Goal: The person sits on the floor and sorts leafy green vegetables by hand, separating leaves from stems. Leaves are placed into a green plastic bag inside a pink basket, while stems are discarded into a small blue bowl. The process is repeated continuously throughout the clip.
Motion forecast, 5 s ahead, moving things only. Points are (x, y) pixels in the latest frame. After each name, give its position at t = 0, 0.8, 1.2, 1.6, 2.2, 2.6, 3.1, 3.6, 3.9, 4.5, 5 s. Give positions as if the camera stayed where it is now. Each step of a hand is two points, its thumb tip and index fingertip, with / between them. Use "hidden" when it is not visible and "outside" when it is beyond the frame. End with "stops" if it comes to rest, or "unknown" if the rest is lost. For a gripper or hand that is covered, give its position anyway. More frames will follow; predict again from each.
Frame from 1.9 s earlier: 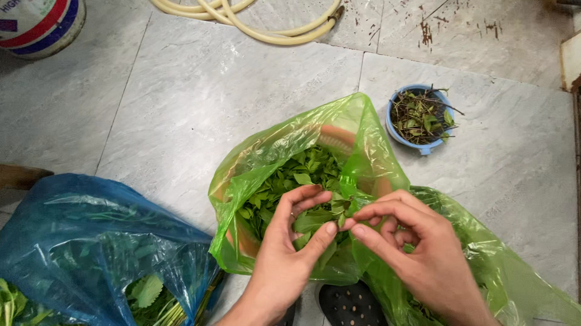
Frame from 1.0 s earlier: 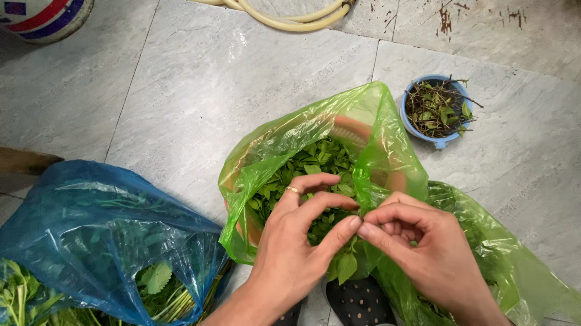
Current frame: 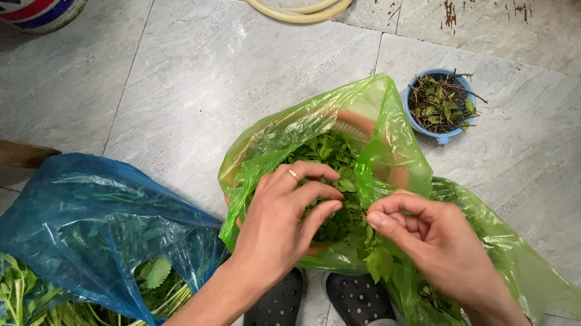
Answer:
leafy herb sprig: (372, 243) (366, 236) (364, 237) (360, 236) (362, 231) (359, 228) (357, 228) (364, 223) (362, 215) (364, 211) (358, 212)
left hand: (338, 205)/(338, 198) (349, 205)/(356, 202) (363, 227)/(363, 220) (358, 228)/(360, 224) (352, 209)/(353, 209) (354, 225)/(356, 217) (317, 185)/(327, 183) (351, 227)/(352, 226) (353, 227)/(353, 226) (329, 195)/(340, 192) (350, 223)/(351, 220)
right hand: (371, 220)/(364, 224) (374, 214)/(370, 218) (374, 214)/(366, 204) (365, 218)/(364, 217) (373, 211)/(376, 211) (367, 215)/(372, 218) (371, 209)/(375, 209) (376, 205)/(375, 202) (366, 217)/(368, 219) (366, 211)/(370, 217) (361, 216)/(365, 216)

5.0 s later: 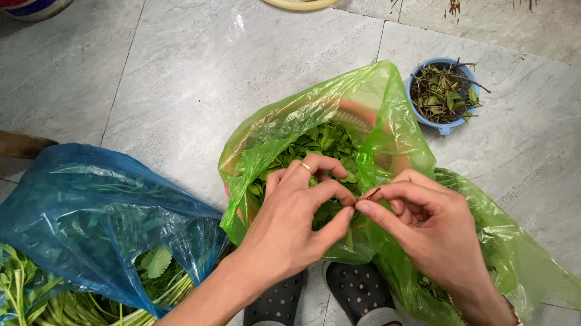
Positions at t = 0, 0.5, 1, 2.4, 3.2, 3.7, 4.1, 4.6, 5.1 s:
leafy herb sprig: (360, 202) (369, 196) (377, 196) hidden hidden hidden hidden hidden hidden
small leafy herb sprig: hidden hidden hidden hidden (473, 272) (501, 272) (533, 280) (374, 217) (361, 205)
left hand: (352, 213)/(352, 210) (332, 183)/(346, 180) (352, 209)/(351, 204) (328, 215)/(332, 205) (317, 207)/(322, 202) (316, 212)/(322, 205) (323, 208)/(330, 202) (360, 191)/(365, 182) (350, 213)/(357, 206)
right hand: (362, 206)/(366, 206) (370, 199)/(376, 207) (377, 200)/(385, 209) (488, 273)/(495, 297) (480, 276)/(485, 278) (524, 284)/(528, 282) (570, 291)/(559, 289) (394, 215)/(390, 225) (369, 205)/(366, 207)

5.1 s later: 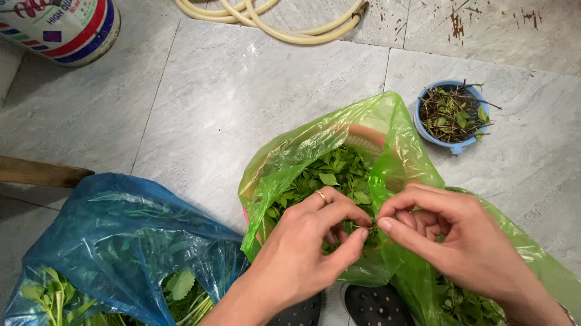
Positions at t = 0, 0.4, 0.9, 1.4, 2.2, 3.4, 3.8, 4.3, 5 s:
small leafy herb sprig: (373, 227) (370, 227) (370, 219) (372, 217) (368, 226) (386, 211) (516, 119) hidden hidden
left hand: (362, 236)/(369, 228) (367, 235)/(367, 230) (355, 216)/(359, 216) (369, 227)/(367, 215) (350, 212)/(355, 210) (349, 206)/(361, 216) (329, 226)/(329, 215) (318, 234)/(325, 207) (322, 240)/(328, 219)
right hand: (381, 227)/(379, 229) (379, 225)/(374, 225) (382, 218)/(383, 222) (379, 216)/(380, 221) (383, 216)/(380, 219) (401, 211)/(402, 212) (531, 120)/(514, 132) (530, 319)/(520, 319) (520, 300)/(517, 303)

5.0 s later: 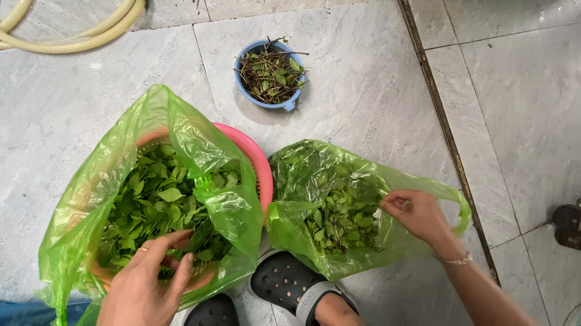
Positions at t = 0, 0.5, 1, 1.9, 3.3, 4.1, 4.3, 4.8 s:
thin herb stem: (376, 207) (360, 188) (285, 66) hidden hidden hidden hidden hidden
large leafy herb sprig: hidden hidden hidden hidden (352, 230) (354, 208) (310, 200) (176, 239)
left hand: (189, 259)/(191, 232) (190, 259)/(192, 235) (193, 257)/(197, 237) (203, 268)/(206, 247) (208, 274)/(212, 253) (205, 274)/(211, 255) (207, 268)/(215, 254) (181, 250)/(180, 258)
right hand: (381, 205)/(381, 208) (372, 190)/(369, 194) (292, 67)/(296, 73) (352, 233)/(361, 219) (355, 238)/(359, 233) (387, 220)/(378, 214) (356, 221)/(345, 217) (236, 238)/(229, 255)

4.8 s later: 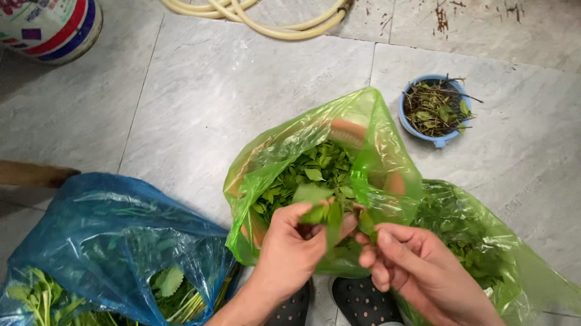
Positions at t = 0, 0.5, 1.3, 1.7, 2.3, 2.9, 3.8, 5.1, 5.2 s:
large leafy herb sprig: (338, 212) (352, 217) (319, 208) (316, 207) (303, 217) (302, 209) (301, 209) (343, 187) (346, 184)
left hand: (353, 223)/(349, 229) (347, 230)/(345, 215) (320, 221)/(325, 218) (319, 216)/(328, 200) (320, 216)/(326, 202) (313, 200)/(319, 189) (312, 202)/(316, 186) (309, 221)/(319, 189) (288, 200)/(305, 181)
right hand: (380, 237)/(364, 248) (372, 223)/(370, 222) (473, 106)/(478, 102) (374, 221)/(362, 211) (351, 214)/(341, 223) (336, 230)/(326, 218) (337, 220)/(332, 221) (371, 185)/(370, 176) (369, 189)/(367, 180)

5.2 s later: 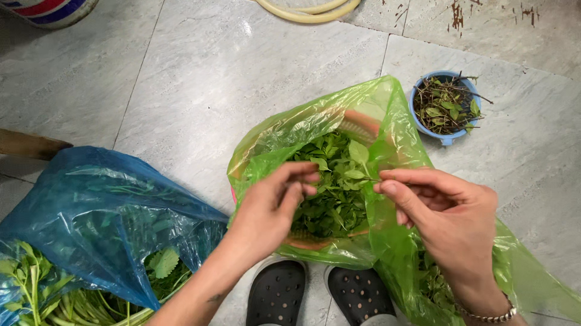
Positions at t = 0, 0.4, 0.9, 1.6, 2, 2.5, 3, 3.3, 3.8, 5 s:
large leafy herb sprig: (361, 176) (357, 189) (356, 205) (355, 211) (355, 214) (349, 222) (355, 199) (354, 208) (353, 214) (357, 203)
left hand: (297, 188)/(316, 170) (348, 200)/(357, 179) (348, 214)/(346, 213) (343, 215)/(343, 213) (339, 196)/(341, 190) (347, 212)/(350, 209) (328, 187)/(337, 184) (348, 209)/(345, 199) (349, 215)/(356, 215) (349, 215)/(348, 211)
right hand: (385, 183)/(383, 173) (372, 193)/(365, 186) (368, 190)/(361, 154) (358, 204)/(356, 203) (360, 198)/(362, 196) (355, 203)/(359, 202) (368, 196)/(370, 197) (369, 193)/(370, 192) (358, 205)/(354, 202) (361, 207)/(362, 211)

